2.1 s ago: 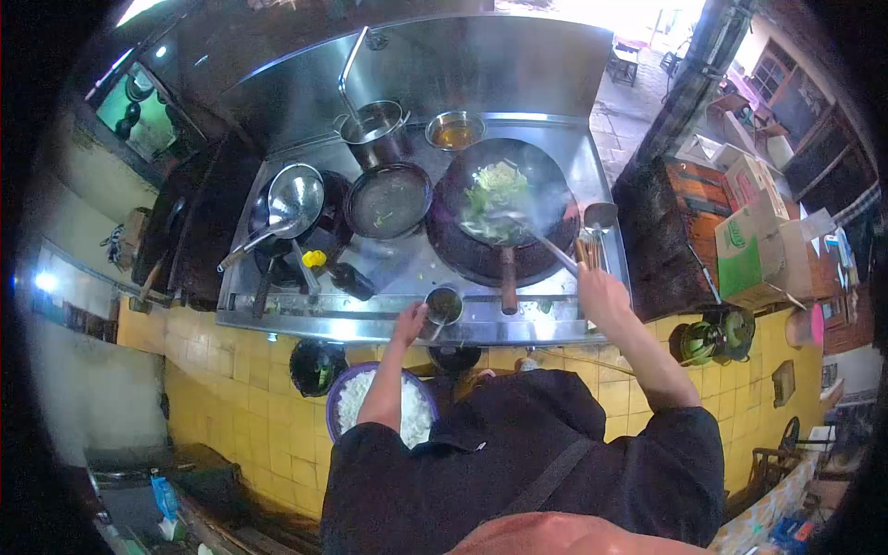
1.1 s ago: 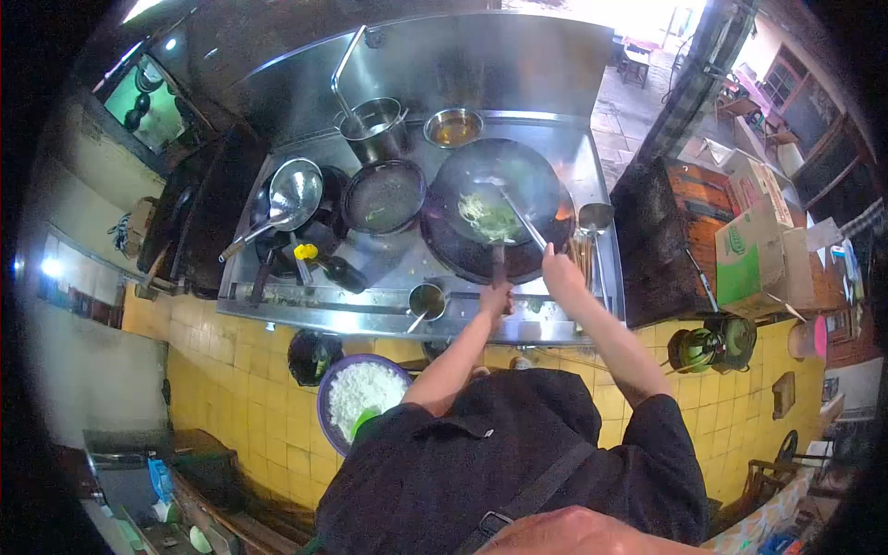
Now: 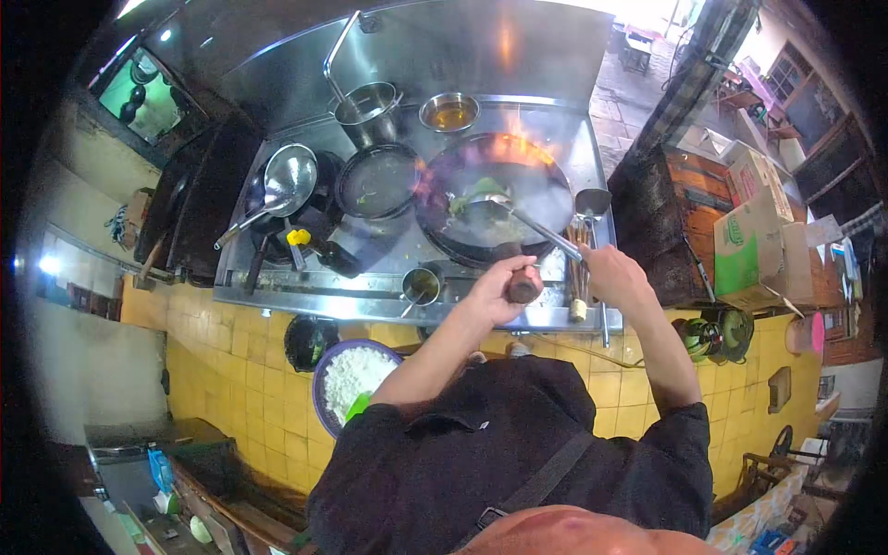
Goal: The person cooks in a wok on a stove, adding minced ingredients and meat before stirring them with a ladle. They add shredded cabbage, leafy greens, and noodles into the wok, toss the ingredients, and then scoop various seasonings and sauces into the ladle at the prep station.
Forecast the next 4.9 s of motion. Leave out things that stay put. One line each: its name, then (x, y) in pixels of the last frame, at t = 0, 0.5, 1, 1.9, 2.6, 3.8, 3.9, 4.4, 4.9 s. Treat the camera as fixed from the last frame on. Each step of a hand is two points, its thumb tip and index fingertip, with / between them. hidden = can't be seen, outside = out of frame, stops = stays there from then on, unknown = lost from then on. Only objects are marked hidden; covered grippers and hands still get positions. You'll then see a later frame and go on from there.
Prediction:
black wok with wooden handle: (493, 197) (498, 196) (499, 194) (494, 196) (488, 175) (480, 181) (480, 181) (480, 181) hidden
long steel ladle with dark grip: (537, 226) (533, 248) (532, 237) (534, 214) (528, 214) (517, 239) (517, 236) hidden hidden
left hand: (526, 249)/(519, 258) (514, 274)/(512, 283) (516, 288)/(517, 298) (519, 299)/(515, 307) (487, 293)/(490, 304) (434, 389)/(432, 391) (428, 406)/(430, 409) (500, 478)/(497, 478) (501, 524)/(500, 523)
right hand: (590, 264)/(588, 261) (581, 297)/(576, 284) (570, 291)/(571, 282) (577, 289)/(574, 268) (565, 259)/(569, 259) (540, 280)/(542, 275) (535, 276)/(542, 275) (456, 325)/(447, 301) (431, 476)/(420, 473)

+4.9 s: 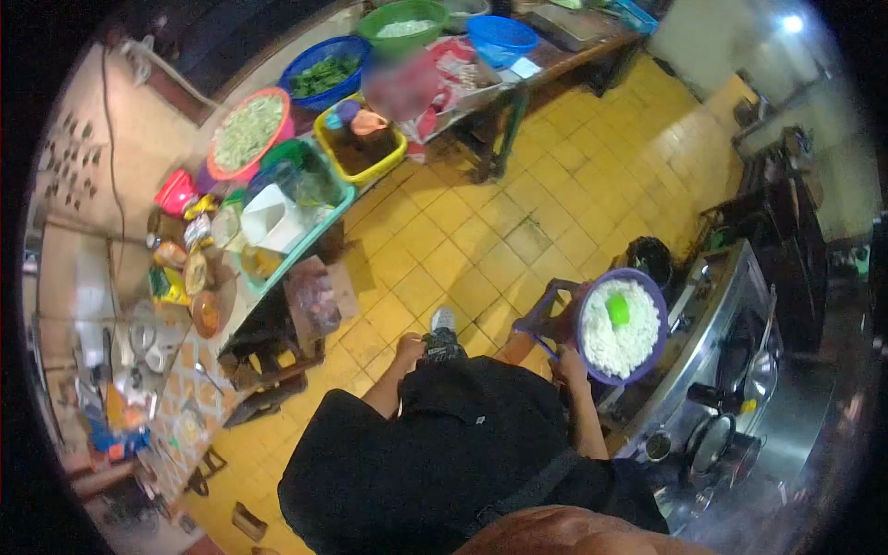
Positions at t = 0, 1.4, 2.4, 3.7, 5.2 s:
red and white checked cloth: (427, 83) (427, 40) (444, 24) stops
left hand: (424, 343)/(424, 340) (449, 50)/(446, 48) (491, 49)/(486, 53) (489, 40)/(481, 40) (463, 6)/outside
right hand: (553, 359)/(560, 348) (488, 55)/(485, 56) (536, 8)/(542, 7) (461, 25)/(453, 23) (456, 19)/(455, 17)

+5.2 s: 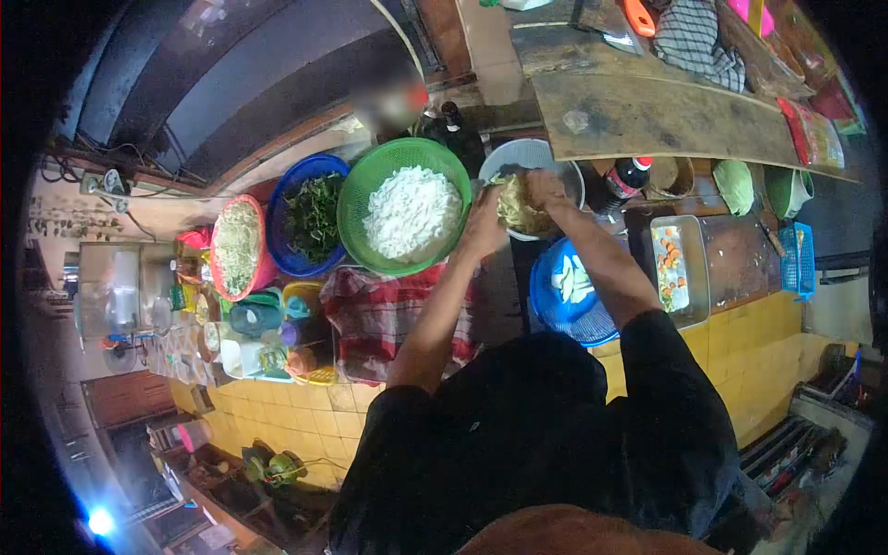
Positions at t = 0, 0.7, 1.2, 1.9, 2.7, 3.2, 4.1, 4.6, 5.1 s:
bunch of yellow noodles: (519, 203) (539, 184) (551, 181) (562, 176) (551, 186) (574, 178) (409, 385) (312, 530) (295, 551)
left hand: (505, 218)/(503, 184) (521, 197)/(512, 180) (542, 185)/(531, 156) (536, 203)/(526, 174) (542, 201)/(544, 151) (540, 209)/(538, 186) (372, 382)/(398, 367) (309, 539)/(303, 523) outside/(296, 554)
right hand: (522, 188)/(528, 178) (556, 169)/(556, 152) (569, 140)/(563, 132) (595, 125)/(565, 124) (557, 162)/(543, 159) (607, 162)/(582, 152) (395, 390)/(380, 373) (289, 521)/(294, 526) (281, 545)/(288, 553)

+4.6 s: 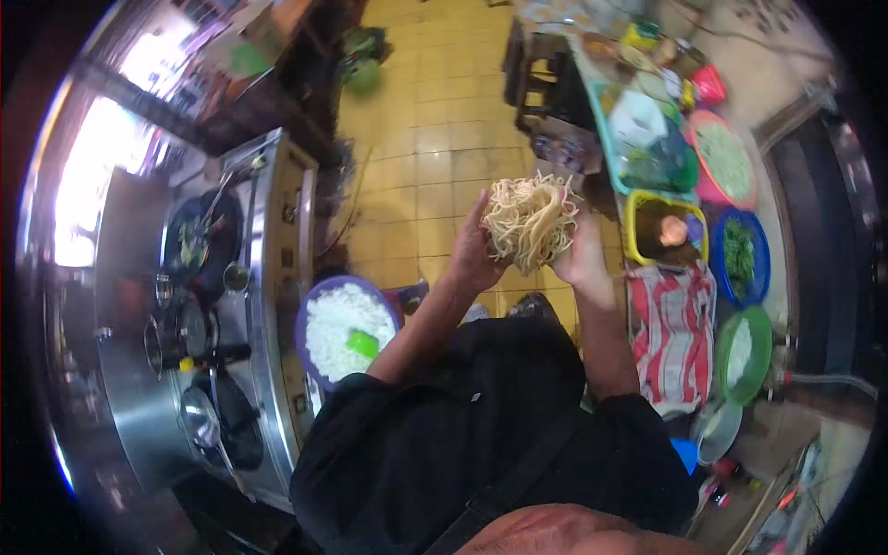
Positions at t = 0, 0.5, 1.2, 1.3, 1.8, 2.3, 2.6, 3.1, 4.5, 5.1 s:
black wok with wooden handle: (189, 239) (189, 239) (189, 239) (189, 239) (189, 239) (189, 239) (189, 239) (186, 242) (158, 227) (158, 227)
long steel ladle with dark grip: (214, 204) (214, 204) (214, 204) (214, 204) (214, 204) (214, 204) (207, 210) (187, 209) stops
bunch of yellow noodles: (530, 221) (319, 74) (189, 103) (155, 135) (136, 206) (140, 221) stops
left hand: (487, 193)/(524, 193) (343, 120)/(354, 111) (226, 132)/(224, 134) (193, 157)/(194, 158) (148, 236)/(146, 239) (155, 240)/(150, 241) (166, 242)/(161, 249) (216, 218)/(222, 229) (208, 189)/(214, 192) (177, 221)/(179, 223)
right hand: (571, 193)/(542, 186) (389, 92)/(365, 100) (232, 115)/(227, 121) (193, 146)/(191, 147) (159, 215)/(162, 215) (182, 218)/(183, 215) (211, 199)/(218, 199) (205, 186)/(199, 186) (168, 201)/(167, 204) (205, 188)/(205, 186)

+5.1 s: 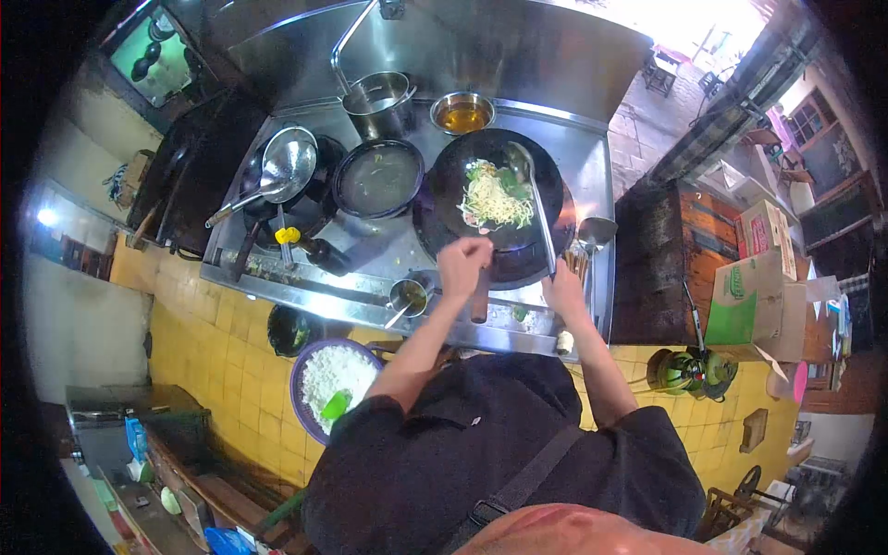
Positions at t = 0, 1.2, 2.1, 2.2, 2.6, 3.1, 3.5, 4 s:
black wok with wooden handle: (497, 189) (496, 194) (503, 217) (503, 217) (500, 214) (502, 191) stops
long steel ladle with dark grip: (540, 214) (522, 246) (527, 247) (524, 256) (551, 234) (551, 228) (515, 228) (537, 247)
left hand: (488, 245)/(486, 244) (501, 287)/(499, 294) (522, 324)/(520, 335) (520, 316)/(517, 324) (512, 324)/(506, 333) (474, 287)/(469, 284) (457, 272)/(457, 269) (500, 290)/(502, 297)
right hand: (544, 276)/(552, 268) (573, 302)/(566, 280) (573, 322)/(571, 297) (574, 326)/(571, 300) (592, 320)/(595, 287) (566, 298)/(574, 272) (555, 300)/(556, 271) (568, 297)/(566, 275)

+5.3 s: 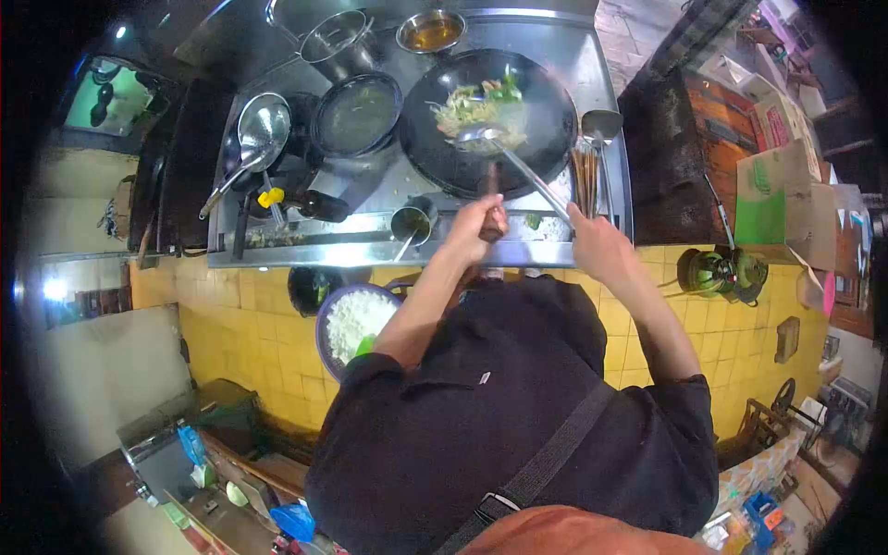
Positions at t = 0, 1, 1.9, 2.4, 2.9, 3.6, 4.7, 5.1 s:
black wok with wooden handle: (487, 123) (493, 121) (483, 97) (485, 95) (481, 122) (487, 132) (486, 100) (478, 101)
long steel ladle with dark grip: (526, 171) (543, 139) (516, 133) (522, 133) (539, 151) (531, 178) (534, 133) (502, 141)
left hand: (510, 209)/(510, 221) (529, 247)/(525, 256) (506, 200)/(500, 202) (503, 200)/(501, 200) (522, 190)/(523, 198) (506, 208)/(504, 219) (501, 199)/(495, 204) (497, 199)/(493, 204)
right hand: (586, 235)/(577, 206) (607, 224)/(602, 189) (559, 192)/(554, 179) (582, 181)/(574, 162) (611, 201)/(593, 174) (587, 248)/(581, 215) (573, 195)/(572, 167) (547, 201)/(548, 192)

